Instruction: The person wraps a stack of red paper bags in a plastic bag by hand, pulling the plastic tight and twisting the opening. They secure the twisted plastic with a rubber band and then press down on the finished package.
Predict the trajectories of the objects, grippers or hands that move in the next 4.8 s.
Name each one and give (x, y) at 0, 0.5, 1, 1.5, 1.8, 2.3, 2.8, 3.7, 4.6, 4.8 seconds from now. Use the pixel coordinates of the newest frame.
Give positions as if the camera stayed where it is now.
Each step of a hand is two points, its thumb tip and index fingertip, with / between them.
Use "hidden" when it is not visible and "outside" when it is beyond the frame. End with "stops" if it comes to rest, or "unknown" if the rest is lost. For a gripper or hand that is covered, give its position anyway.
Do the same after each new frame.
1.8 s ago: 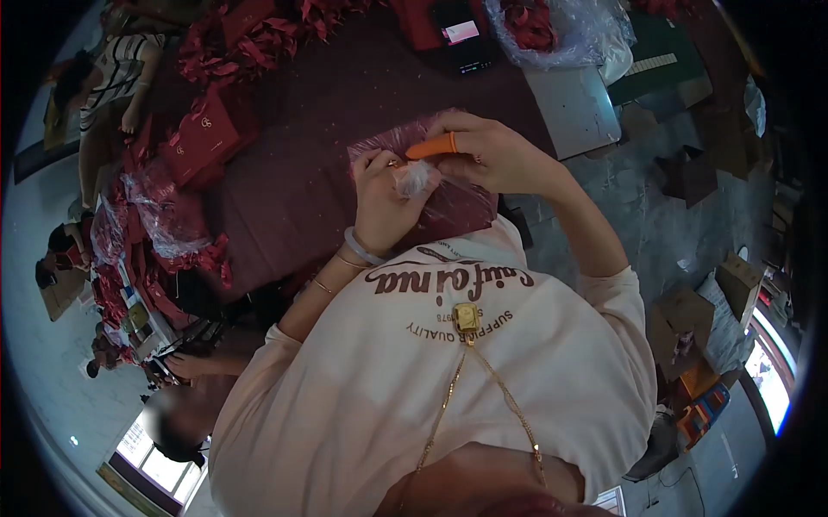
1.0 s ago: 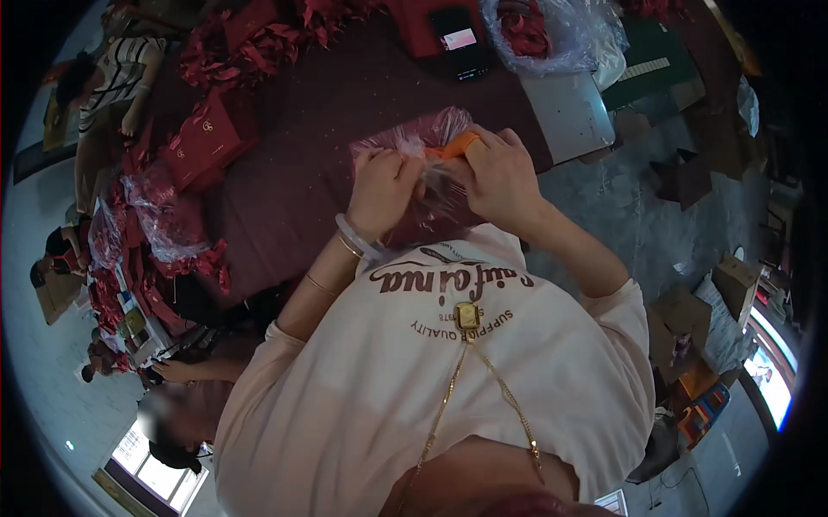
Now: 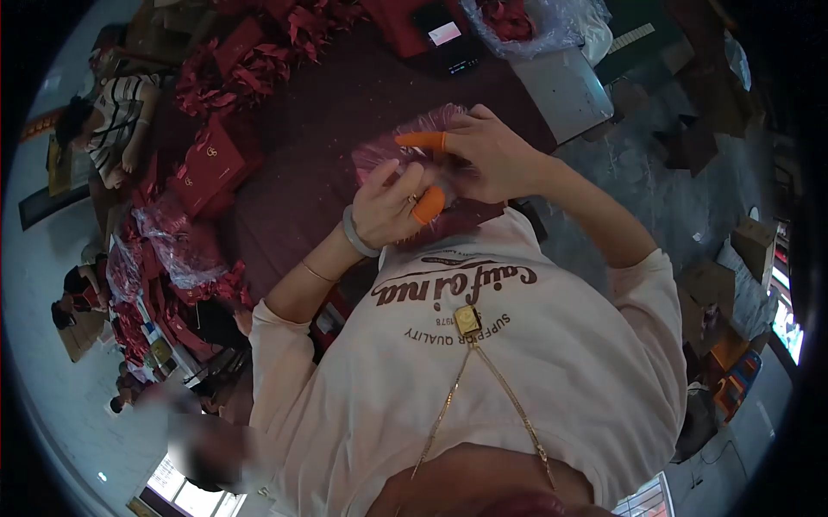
stack of red paper bags in clear plastic: (427, 171) (438, 175) (437, 184) (438, 181) (435, 184) (428, 178) (428, 177) (430, 177) (438, 176) (445, 173)
left hand: (425, 193)/(432, 186) (433, 190)/(435, 182) (428, 196)/(426, 193) (432, 198)/(435, 191) (434, 198)/(434, 183) (432, 196)/(441, 187) (429, 198)/(438, 189) (411, 213)/(425, 197) (425, 181)/(432, 170) (426, 154)/(424, 148)
right hand: (452, 177)/(417, 145) (444, 158)/(428, 150) (436, 161)/(429, 148) (452, 165)/(438, 163) (440, 167)/(420, 161) (454, 173)/(445, 154) (453, 162)/(437, 140) (440, 155)/(436, 152) (449, 136)/(447, 138) (454, 142)/(450, 142)

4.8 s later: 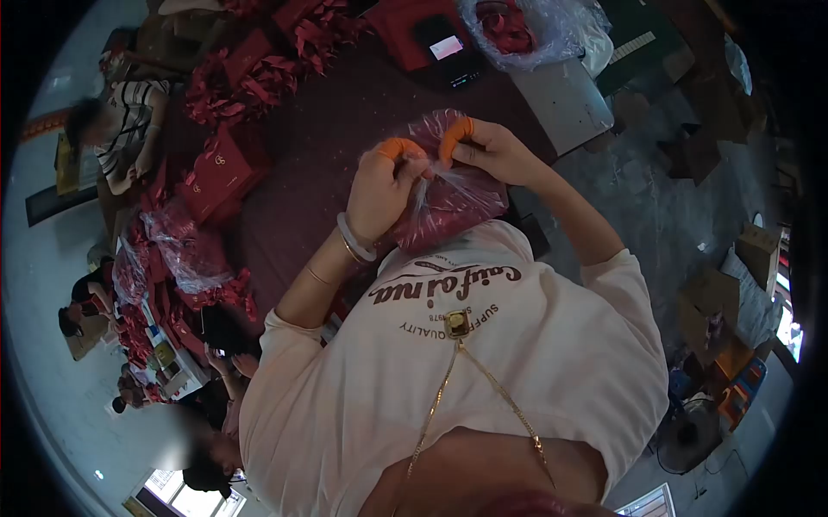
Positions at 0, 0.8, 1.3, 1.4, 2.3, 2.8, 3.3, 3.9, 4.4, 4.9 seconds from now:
stack of red paper bags in clear plastic: (442, 185) (437, 199) (434, 191) (434, 190) (428, 183) stops
left hand: (425, 166)/(423, 160) (438, 188)/(430, 177) (431, 174)/(433, 167) (429, 172)/(432, 167) (427, 192)/(423, 175) (433, 193)/(421, 177) (413, 197)/(423, 173) (421, 236)/(436, 224) (413, 236)/(424, 228) (421, 213)/(420, 201)
right hand: (451, 155)/(448, 155) (429, 178)/(425, 165) (449, 178)/(435, 153) (445, 177)/(441, 160) (443, 184)/(435, 160) (443, 175)/(434, 163) (437, 177)/(430, 161) (446, 168)/(451, 154) (448, 167)/(448, 156) (450, 171)/(441, 157)

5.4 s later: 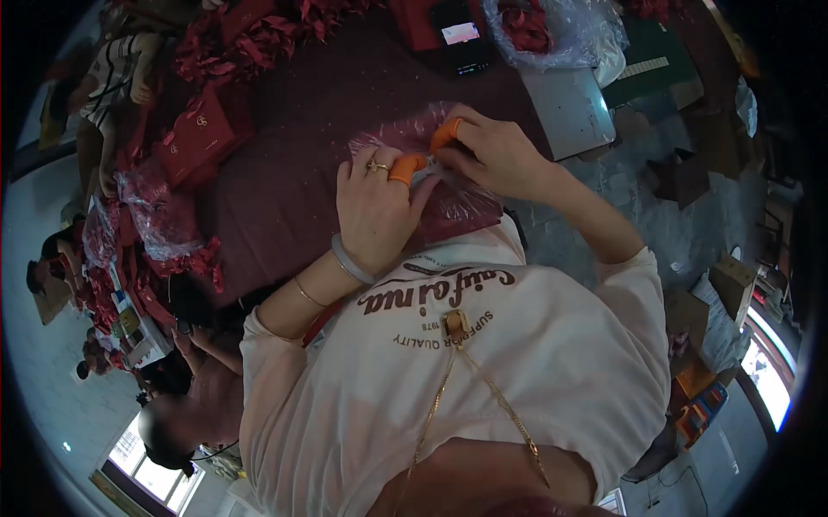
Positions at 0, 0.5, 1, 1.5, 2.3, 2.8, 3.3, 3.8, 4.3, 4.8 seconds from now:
left hand: (430, 183)/(416, 166) (428, 178)/(411, 161) (415, 168)/(413, 160) (426, 173)/(412, 165) (422, 190)/(421, 181) (421, 191)/(425, 183) (423, 193)/(425, 183) (422, 191)/(423, 182) (438, 197)/(427, 167) (391, 170)/(410, 172)
right hand: (445, 158)/(447, 144) (446, 156)/(447, 142) (445, 160)/(450, 146) (446, 168)/(438, 144) (439, 168)/(446, 155) (445, 158)/(443, 146) (449, 174)/(447, 165) (458, 180)/(458, 157) (468, 175)/(452, 152) (490, 166)/(475, 154)

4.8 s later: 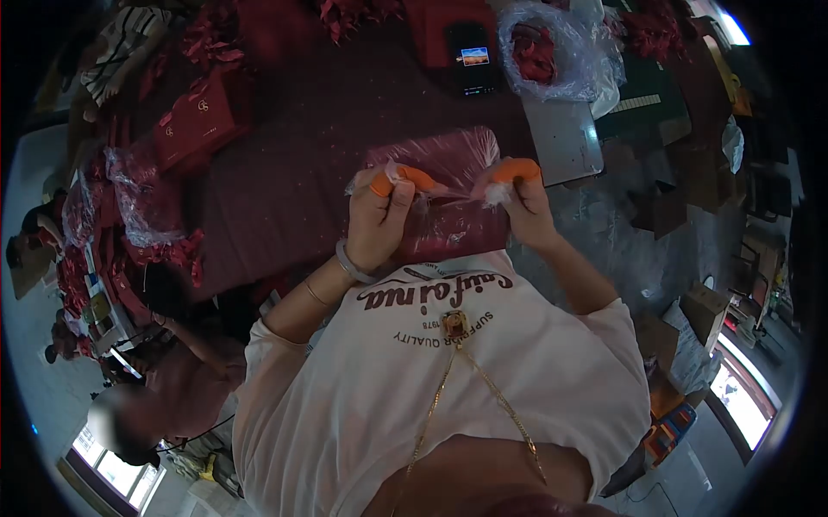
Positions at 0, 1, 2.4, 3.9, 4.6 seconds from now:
stack of red paper bags in clear plastic: (437, 193) (435, 187) (420, 196) (427, 186) (428, 166)
left hand: (408, 181)/(423, 185) (428, 212)/(431, 197) (429, 210)/(434, 196) (423, 201)/(425, 192) (428, 173)/(430, 159)
right hand: (498, 187)/(484, 174) (517, 214)/(500, 189) (465, 166)/(456, 154) (449, 178)/(443, 183) (433, 162)/(432, 143)

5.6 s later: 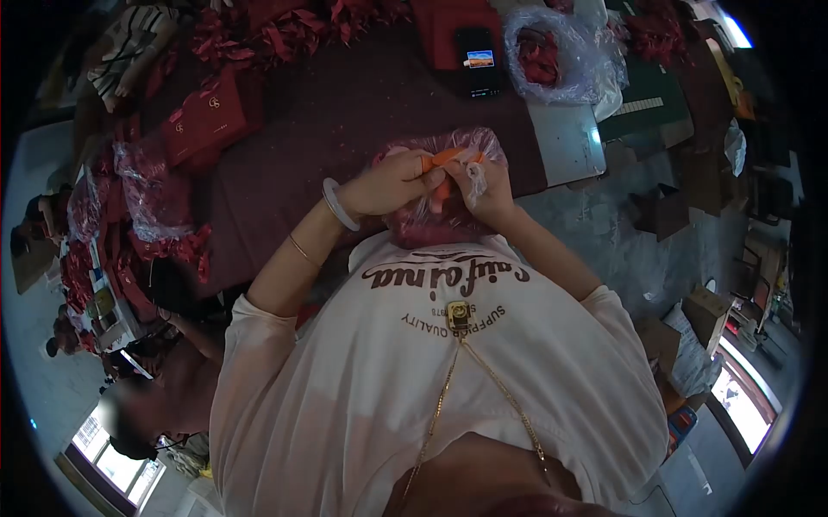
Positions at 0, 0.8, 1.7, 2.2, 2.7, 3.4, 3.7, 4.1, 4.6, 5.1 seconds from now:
left hand: (447, 180)/(436, 199) (446, 192)/(451, 175) (460, 202)/(465, 160) (457, 198)/(452, 189) (450, 171)/(448, 179) (454, 177)/(458, 167) (446, 190)/(444, 173) (438, 192)/(441, 181) (431, 205)/(439, 196) (431, 195)/(436, 195)
right hand: (451, 159)/(444, 159) (428, 213)/(429, 182) (422, 180)/(387, 154) (458, 160)/(428, 114) (469, 169)/(467, 157) (468, 193)/(473, 160) (458, 195)/(462, 130) (458, 200)/(455, 136) (458, 197)/(450, 141) (466, 173)/(448, 153)

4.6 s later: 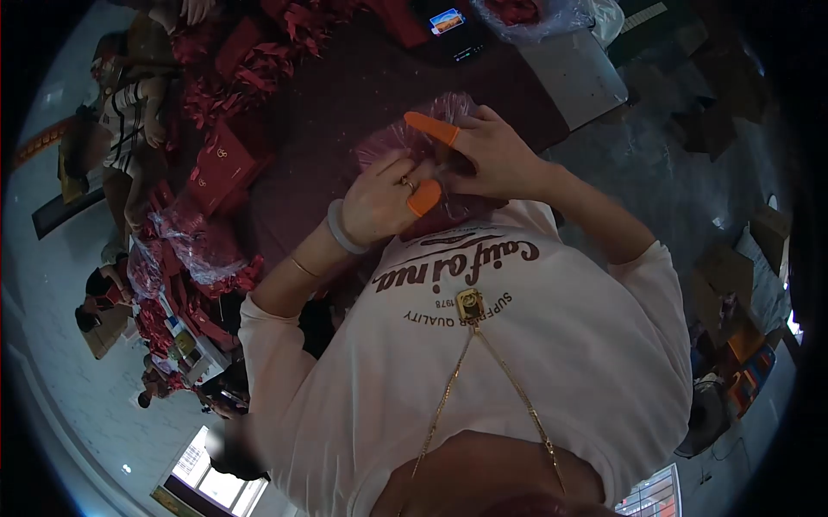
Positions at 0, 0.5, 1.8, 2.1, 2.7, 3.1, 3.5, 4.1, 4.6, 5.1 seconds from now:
stack of red paper bags in clear plastic: (433, 167) (432, 165) (426, 161) (426, 160) (426, 156) (423, 158) (418, 158) (415, 164) (424, 154) (425, 154)
left hand: (421, 197)/(424, 186) (419, 186)/(422, 186) (431, 179)/(436, 171) (434, 174)/(432, 169) (427, 181)/(431, 171) (412, 183)/(420, 175) (403, 189)/(400, 181) (413, 148)/(416, 161) (369, 160)/(349, 145) (419, 152)/(414, 135)
right hand: (450, 178)/(419, 126) (446, 153)/(422, 139) (440, 138)/(442, 131) (439, 144)/(442, 131) (444, 147)/(443, 138) (449, 126)/(449, 121) (441, 126)/(445, 120) (425, 167)/(424, 150) (427, 159)/(425, 147) (427, 157)/(430, 138)

